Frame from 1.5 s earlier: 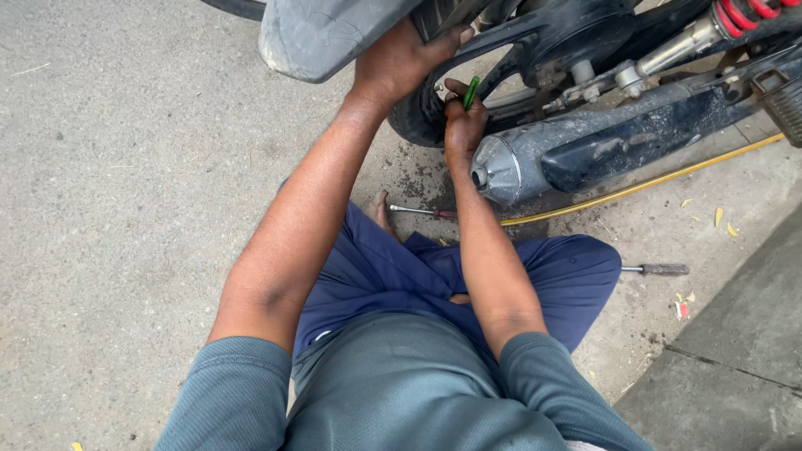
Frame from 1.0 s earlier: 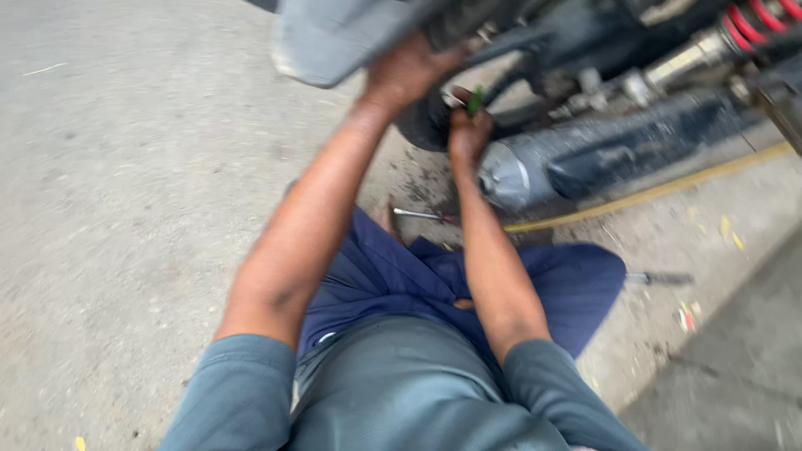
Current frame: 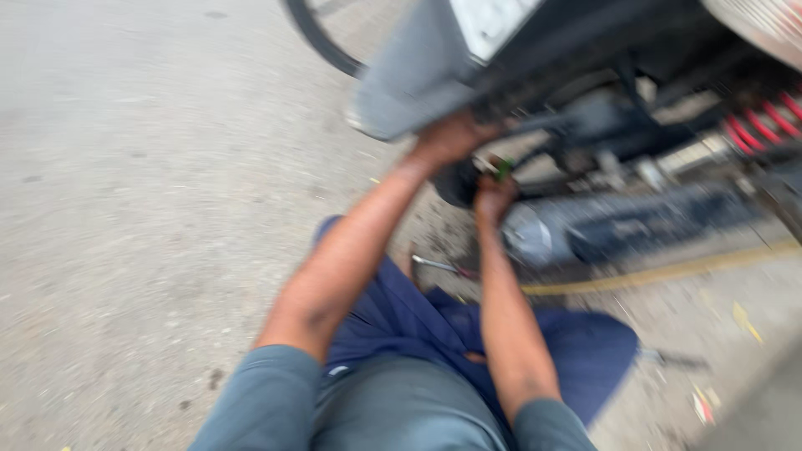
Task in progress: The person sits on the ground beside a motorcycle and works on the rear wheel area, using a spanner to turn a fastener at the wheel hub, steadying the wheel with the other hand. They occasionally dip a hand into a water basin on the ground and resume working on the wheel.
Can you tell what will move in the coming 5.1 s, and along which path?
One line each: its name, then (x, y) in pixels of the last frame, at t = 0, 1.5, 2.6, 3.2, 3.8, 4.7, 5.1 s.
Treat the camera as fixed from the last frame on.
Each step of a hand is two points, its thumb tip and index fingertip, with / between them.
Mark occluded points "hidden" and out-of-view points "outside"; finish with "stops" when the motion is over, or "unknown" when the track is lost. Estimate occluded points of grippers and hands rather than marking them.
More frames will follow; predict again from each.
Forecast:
green-handled valve tool: (503, 169) (487, 166) (506, 160) (514, 197) (522, 201) (523, 165) (526, 165)
motorcycle rear wheel: (576, 125) (610, 125) (604, 127) (587, 126) (603, 133) stops
left hand: (517, 124)/(492, 95) (523, 97)/(503, 57) (477, 171)/(438, 104) (476, 167)/(437, 109) (478, 169)/(439, 108) (476, 177)/(434, 113) (478, 176)/(439, 116)
right hand: (487, 172)/(489, 147) (475, 156)/(478, 143) (493, 139)/(488, 140) (502, 165)/(499, 152) (506, 182)/(499, 169) (525, 147)/(524, 141) (521, 153)/(519, 150)

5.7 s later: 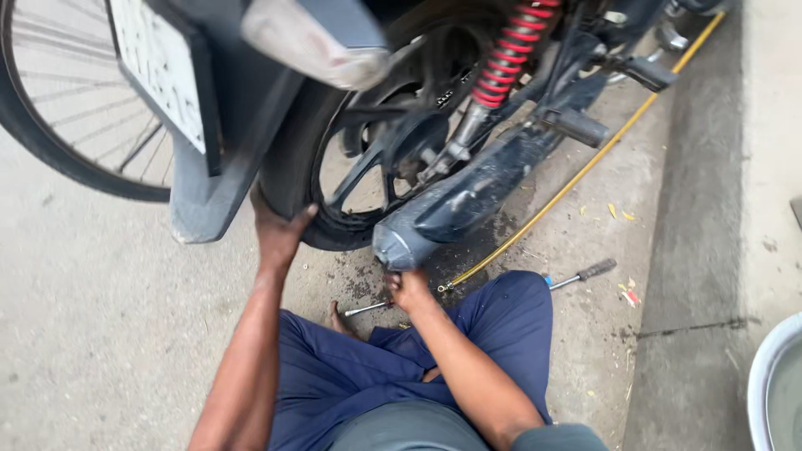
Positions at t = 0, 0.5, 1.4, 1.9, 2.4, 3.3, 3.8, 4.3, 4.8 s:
left hand: (321, 197)/(263, 163) (321, 189)/(285, 156) (322, 181)/(258, 149) (350, 101)/(311, 63) (328, 144)/(277, 105) (342, 130)/(298, 101) (322, 204)/(251, 170) unknown
right hand: (397, 247)/(395, 250) (411, 253)/(410, 255) (410, 252)/(409, 254) (408, 260)/(406, 258) (415, 249)/(415, 251) (404, 259)/(403, 261) (390, 259)/(385, 264) (375, 187)/(363, 193) (377, 167)/(366, 171)

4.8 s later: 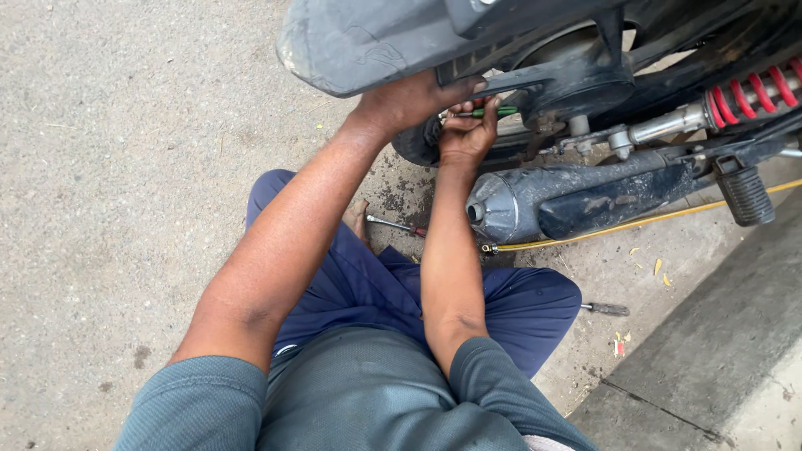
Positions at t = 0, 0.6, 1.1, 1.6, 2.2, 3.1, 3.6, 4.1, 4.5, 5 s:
green-handled valve tool: (484, 113) (474, 107) (477, 110) (484, 102) (470, 100) (467, 103) (466, 102) (475, 98) (463, 94) (465, 104)
left hand: (478, 87)/(464, 37) (483, 88)/(464, 38) (478, 88)/(457, 36) (446, 93)/(427, 43) (436, 80)/(406, 11) (429, 83)/(394, 10) (433, 81)/(398, 11) (449, 80)/(422, 19) (442, 78)/(411, 13) (433, 88)/(401, 24)
right hand: (504, 89)/(488, 85) (490, 86)/(480, 83) (482, 97)/(468, 98) (482, 100)/(480, 88) (475, 90)/(473, 83) (461, 83)/(464, 94) (473, 90)/(472, 81) (471, 88)/(470, 84) (473, 88)/(471, 79) (471, 87)/(466, 85)

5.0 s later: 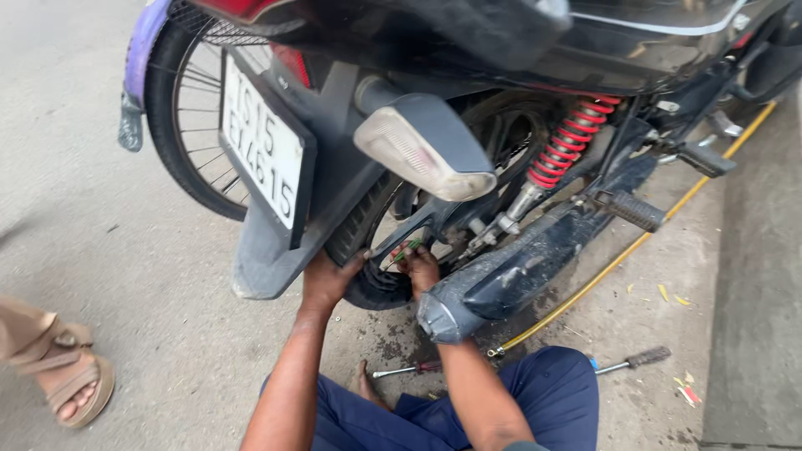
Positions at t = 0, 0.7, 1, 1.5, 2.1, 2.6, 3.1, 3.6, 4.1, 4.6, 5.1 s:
yellow air hose with metal chuck: (633, 247) (633, 247) (633, 247) (633, 247) (548, 319) (580, 252) (565, 268) (557, 248) (559, 249) (559, 246) (563, 243)
motorcycle rear wheel: (454, 210) (457, 199) (456, 207) (454, 202) (452, 215) (450, 227) (447, 214) stops
left hand: (367, 256)/(330, 228) (368, 248)/(332, 219) (377, 227)/(357, 206) (361, 211)/(356, 211) unknown
right hand: (402, 239)/(399, 240) (477, 280)/(472, 275) (709, 255)/(725, 248) outside (501, 365)/(502, 348) (467, 300)/(466, 290) (402, 262)/(401, 250) (405, 273)/(408, 261) stops

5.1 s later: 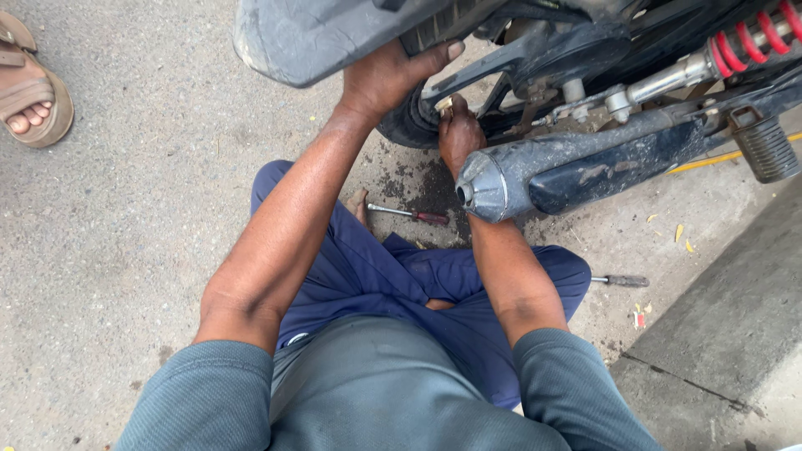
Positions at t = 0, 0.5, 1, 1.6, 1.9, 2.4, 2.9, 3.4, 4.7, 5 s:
yellow air hose with metal chuck: (706, 162) (708, 161) (708, 161) (723, 144) (719, 147) (707, 160) (713, 159) (698, 162) stops
left hand: (457, 59)/(426, 19) (460, 59)/(430, 24) (460, 56)/(427, 21) (458, 51)/(420, 4) (456, 52)/(416, 4) (457, 58)/(416, 18) (445, 65)/(418, 23) (421, 64)/(378, 19) stops
right hand: (445, 110)/(455, 96) (448, 110)/(458, 96) (445, 110)/(457, 94) (447, 107)/(445, 100) (449, 105)/(447, 98) (457, 92)/(457, 87) (442, 114)/(452, 108) stops

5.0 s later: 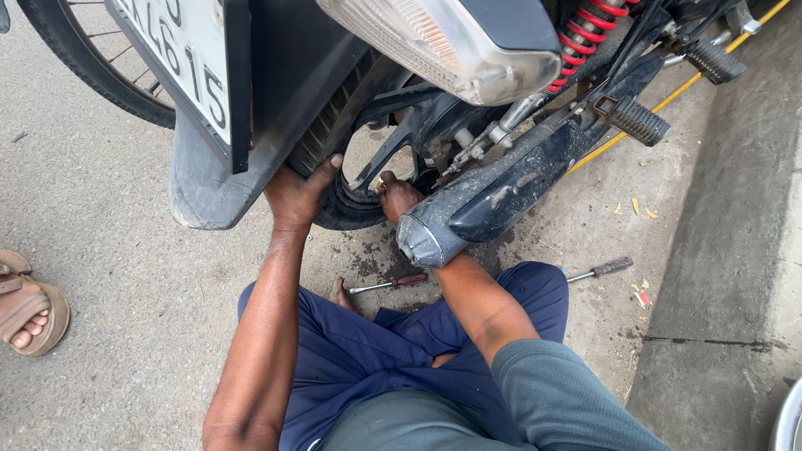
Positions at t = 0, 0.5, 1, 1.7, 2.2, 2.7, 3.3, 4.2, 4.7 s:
yellow air hose with metal chuck: (609, 144) (611, 143) (610, 143) (610, 143) (603, 150) (573, 170) (572, 171) (582, 163) (580, 165)
left hand: (342, 162)/(293, 143) (342, 160)/(293, 143) (343, 161)/(301, 144) (343, 161)/(299, 144) (327, 165)/(274, 134) (313, 159)/(239, 113) stops

